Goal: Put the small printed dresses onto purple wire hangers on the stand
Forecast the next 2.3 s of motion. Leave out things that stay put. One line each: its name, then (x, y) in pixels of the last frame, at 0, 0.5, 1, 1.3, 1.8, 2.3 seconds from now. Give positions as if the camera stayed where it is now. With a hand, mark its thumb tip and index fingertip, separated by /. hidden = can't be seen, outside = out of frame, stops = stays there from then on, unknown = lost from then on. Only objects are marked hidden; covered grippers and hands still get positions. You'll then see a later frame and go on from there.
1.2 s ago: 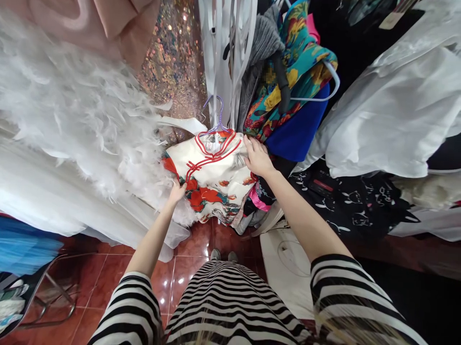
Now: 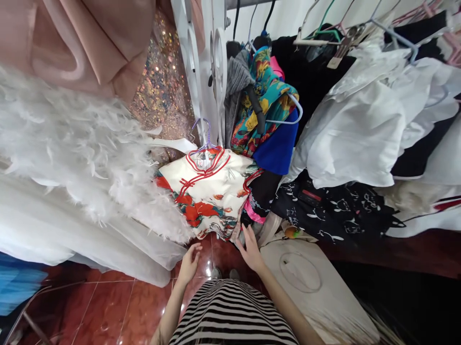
left hand: (199, 252)/(202, 245) (212, 253)/(218, 248) (203, 229)/(206, 215) (194, 204)/(192, 188) (199, 221)/(201, 220) (186, 239)/(189, 247)
right hand: (235, 239)/(237, 223) (232, 245)/(232, 231) (220, 227)/(226, 200) (215, 200)/(221, 172) (229, 205)/(236, 217) (249, 223)/(243, 217)

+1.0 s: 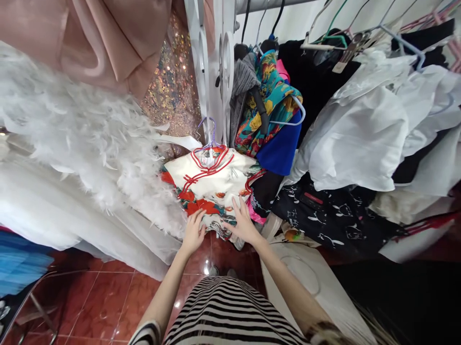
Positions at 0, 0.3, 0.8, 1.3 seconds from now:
left hand: (203, 224)/(207, 211) (195, 200)/(195, 184) (200, 216)/(202, 215) (186, 233)/(189, 241)
right hand: (220, 223)/(228, 198) (216, 197)/(224, 170) (229, 202)/(236, 214) (248, 221)/(243, 215)

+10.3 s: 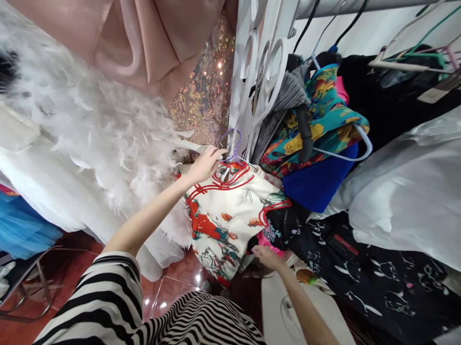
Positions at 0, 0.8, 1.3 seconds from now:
white floral qipao dress with red trim: (227, 213) (221, 206) (216, 207)
left hand: (219, 161)/(227, 154) (175, 169)/(180, 174) (159, 177)/(163, 173)
right hand: (246, 248)/(254, 258) (251, 175)/(250, 175) (264, 178)/(262, 185)

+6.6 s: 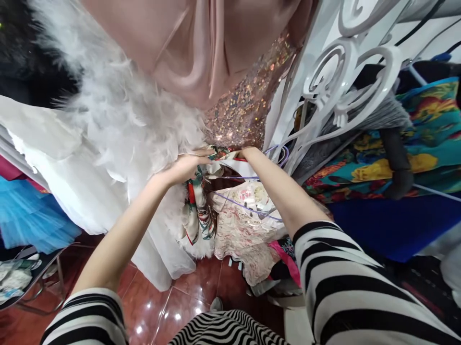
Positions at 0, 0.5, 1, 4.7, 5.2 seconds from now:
white floral qipao dress with red trim: (202, 187) (204, 190) (207, 189) (214, 178) (214, 178)
cream dress with pink flowers: (245, 222) (245, 222) (245, 222) (282, 248) (275, 243)
left hand: (191, 170)/(213, 165) (191, 170)/(215, 163) (197, 173)/(215, 170) (272, 179)/(271, 186) (270, 190)/(269, 196)

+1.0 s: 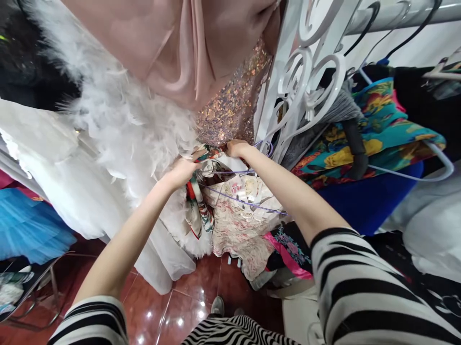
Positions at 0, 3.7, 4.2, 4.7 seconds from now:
white floral qipao dress with red trim: (201, 184) (211, 176) stops
cream dress with pink flowers: (241, 218) (271, 233) (265, 231) (260, 222)
left hand: (191, 169)/(207, 166) (258, 171)/(258, 177) (258, 181)/(258, 188) (215, 182)/(222, 173)

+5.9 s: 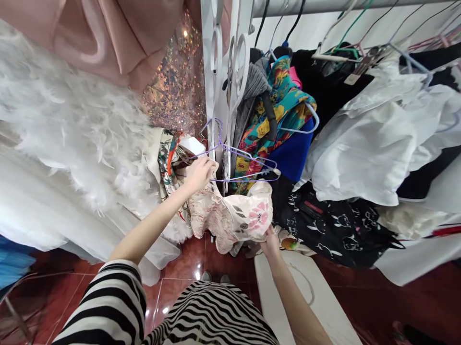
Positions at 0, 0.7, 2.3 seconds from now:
cream dress with pink flowers: (229, 211) (212, 211) (217, 239)
left hand: (206, 170)/(214, 169) (180, 186)/(178, 184) (211, 232)/(211, 221)
right hand: (262, 220)/(261, 221) (224, 233)/(223, 230) (224, 218)/(218, 219)

